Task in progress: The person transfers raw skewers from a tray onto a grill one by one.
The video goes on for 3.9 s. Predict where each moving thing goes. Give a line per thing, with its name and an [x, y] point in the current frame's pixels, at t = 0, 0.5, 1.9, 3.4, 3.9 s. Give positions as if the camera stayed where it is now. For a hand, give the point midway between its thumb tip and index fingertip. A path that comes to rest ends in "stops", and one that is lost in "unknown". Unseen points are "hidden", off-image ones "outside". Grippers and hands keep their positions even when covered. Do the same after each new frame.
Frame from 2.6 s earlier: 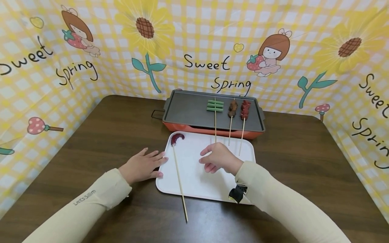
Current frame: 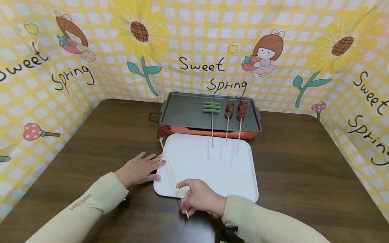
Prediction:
octopus tentacle skewer: [173, 175] [172, 167] [188, 125] [192, 123] hidden
right hand: [172, 196] [174, 189] [183, 147] [186, 141] unknown

